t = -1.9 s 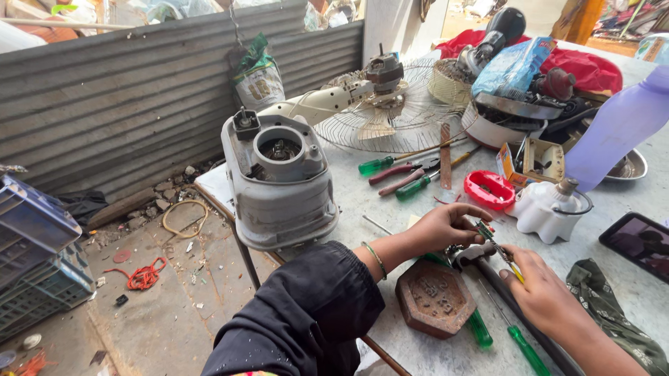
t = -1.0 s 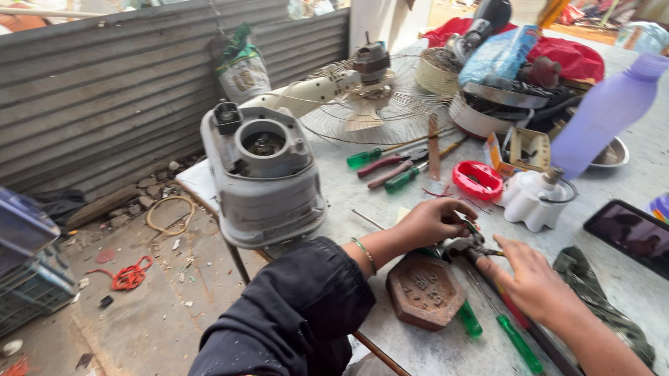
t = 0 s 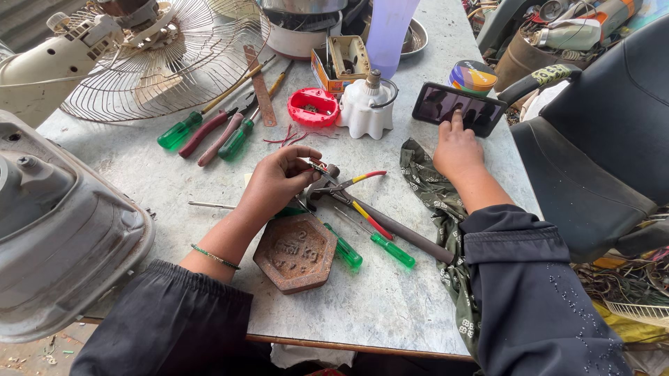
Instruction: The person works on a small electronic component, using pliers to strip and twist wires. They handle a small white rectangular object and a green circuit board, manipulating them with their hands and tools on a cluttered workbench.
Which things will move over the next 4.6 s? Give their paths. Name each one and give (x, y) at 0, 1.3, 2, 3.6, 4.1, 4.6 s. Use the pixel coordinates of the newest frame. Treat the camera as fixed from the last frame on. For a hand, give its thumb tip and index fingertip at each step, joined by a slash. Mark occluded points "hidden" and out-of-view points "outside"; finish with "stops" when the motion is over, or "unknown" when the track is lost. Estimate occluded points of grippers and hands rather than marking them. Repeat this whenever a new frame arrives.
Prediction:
yellow and red handled pliers: (340, 190) (340, 190) (338, 181) hidden hidden (421, 172)
green circuit board: (317, 166) (306, 158) (309, 157) hidden hidden (398, 145)
left hand: (315, 174)/(318, 157) (311, 168)/(312, 152) (313, 169)/(312, 150) (202, 192)/(194, 175) (199, 183)/(190, 168) (392, 156)/(400, 137)
right hand: (446, 146)/(449, 124) (340, 222)/(342, 166) (345, 200)/(342, 168) (167, 266)/(133, 231) (198, 265)/(172, 244) (426, 195)/(424, 172)

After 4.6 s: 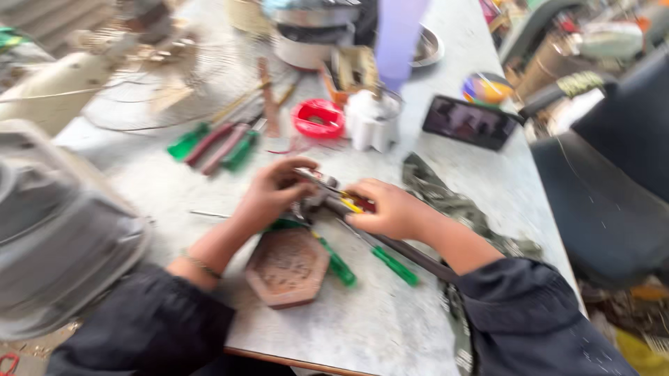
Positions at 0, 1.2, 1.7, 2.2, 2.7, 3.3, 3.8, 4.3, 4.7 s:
yellow and red handled pliers: (339, 197) (256, 225) (260, 221) (260, 215) (256, 217) (259, 221) (258, 224) (257, 222) (253, 221)
green circuit board: (310, 174) (224, 216) (227, 215) (217, 206) (218, 206) (221, 212) (225, 217) (227, 215) (222, 213)
left hand: (308, 187)/(311, 166) (225, 229)/(221, 203) (235, 228)/(235, 202) (219, 218)/(214, 190) (223, 216)/(220, 192) (226, 222)/(224, 199) (230, 228)/(231, 206) (232, 229)/(233, 201) (227, 224)/(229, 207)
right hand: (350, 220)/(343, 195) (272, 244)/(256, 221) (282, 239)/(266, 223) (285, 235)/(270, 221) (281, 240)/(268, 220) (283, 242)/(271, 222) (278, 247)/(264, 224) (279, 242)/(264, 224) (275, 239)/(262, 224)

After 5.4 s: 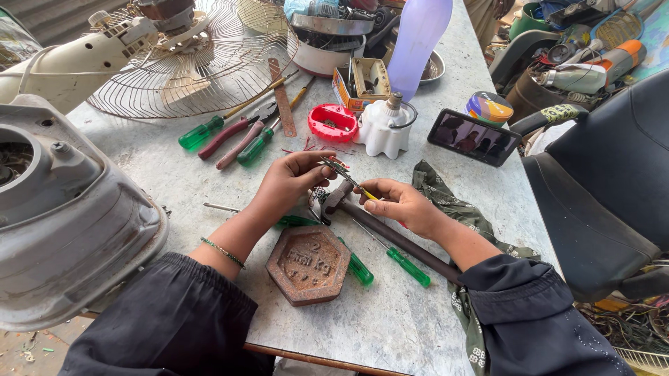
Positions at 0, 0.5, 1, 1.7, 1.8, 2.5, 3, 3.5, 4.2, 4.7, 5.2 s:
green circuit board: (334, 165) (334, 168) (334, 170) (335, 166) (333, 165) (332, 169) (336, 171) (335, 177) (334, 179) (323, 173) (327, 162)
left hand: (327, 170)/(334, 153) (328, 174)/(333, 159) (332, 179)/(338, 164) (333, 177)/(339, 160) (334, 176)/(340, 159) (332, 179)/(338, 161) (335, 184)/(340, 168) (335, 188)/(341, 167) (336, 189)/(341, 175) (330, 186)/(337, 172) (321, 167)/(328, 152)
right hand: (368, 206)/(357, 189) (363, 205)/(353, 186) (367, 207)/(356, 195) (370, 193)/(358, 193) (369, 191)/(358, 194) (360, 204)/(354, 185) (360, 201)/(355, 188) (362, 203)/(354, 192) (369, 199)/(359, 199) (360, 202)/(353, 199) (357, 205)/(356, 183)

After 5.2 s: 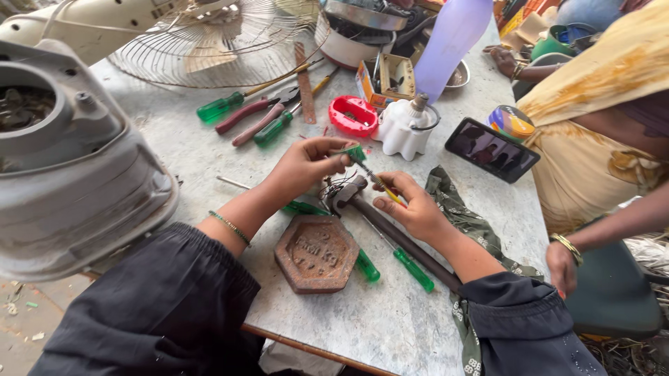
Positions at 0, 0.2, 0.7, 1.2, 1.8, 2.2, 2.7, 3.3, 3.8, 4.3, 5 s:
yellow and red handled pliers: (376, 181) (375, 177) (390, 172) (384, 174) (382, 180) (387, 180) (385, 176) (384, 178) (385, 178) (386, 177) (381, 174)
green circuit board: (354, 154) (333, 133) (356, 181) (350, 140) (365, 161) (337, 120) (299, 131) (253, 144) (253, 144) (253, 144) hidden
left hand: (345, 158)/(353, 144) (328, 140)/(331, 131) (352, 178)/(356, 171) (341, 142)/(344, 144) (355, 159)/(362, 154) (323, 124)/(328, 111) (289, 132)/(295, 110) (335, 154)/(330, 143) (331, 145)/(340, 129) (273, 104)/(260, 106) (327, 152)/(345, 113)
right hand: (375, 202)/(375, 179) (375, 200)/(379, 177) (386, 189)/(397, 170) (385, 193)/(395, 169) (389, 185)/(390, 165) (384, 189)/(385, 165) (386, 195)/(385, 174) stops

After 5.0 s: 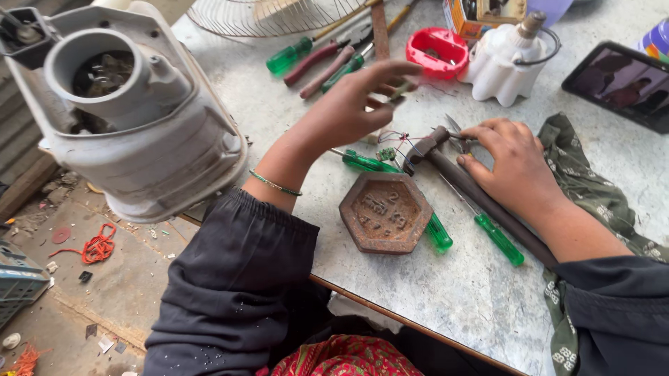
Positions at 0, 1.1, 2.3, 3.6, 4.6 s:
yellow and red handled pliers: (460, 137) hidden (471, 139) (471, 139) (482, 120)
left hand: (393, 112)/(416, 63) (383, 128)/(377, 120) (394, 83)/(398, 76) (397, 121)/(399, 114) (399, 89)/(398, 82)
right hand: (463, 164)/(465, 137) (214, 209)/(216, 186) (489, 177)/(508, 134) (503, 185)/(513, 134) (499, 160)/(523, 124)

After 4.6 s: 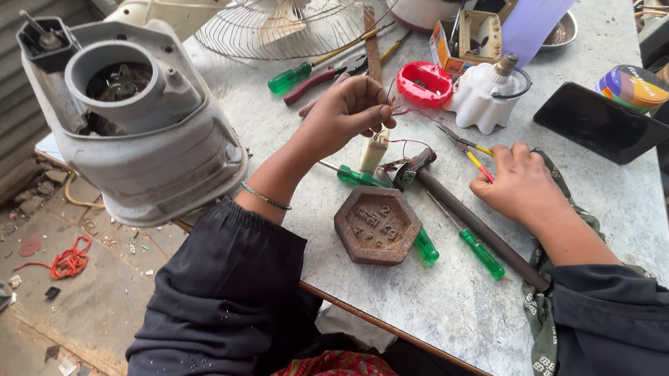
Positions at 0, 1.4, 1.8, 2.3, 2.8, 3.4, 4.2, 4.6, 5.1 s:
yellow and red handled pliers: (462, 144) (395, 142) (390, 147) (396, 152) (395, 151) (405, 155) (406, 147) (393, 153) (404, 145)
small white rectangular box with wires: (373, 151) (360, 154) (370, 162) (370, 160) (369, 159) (375, 162) (377, 156) (370, 160) (374, 153)
left hand: (386, 111)/(385, 104) (374, 127)/(386, 109) (386, 137)/(399, 122) (387, 134)/(399, 119) (391, 132)/(402, 117) (394, 132)/(406, 113) (407, 140)/(424, 119) (395, 142)/(407, 122) (397, 130)/(407, 113)
right hand: (477, 182)/(499, 149) (425, 180)/(444, 129) (415, 182)/(431, 135) (415, 182)/(433, 152) (422, 180)/(433, 143) (427, 181)/(438, 150) (424, 172)/(435, 129) (414, 176)/(417, 132) (431, 168)/(430, 134)

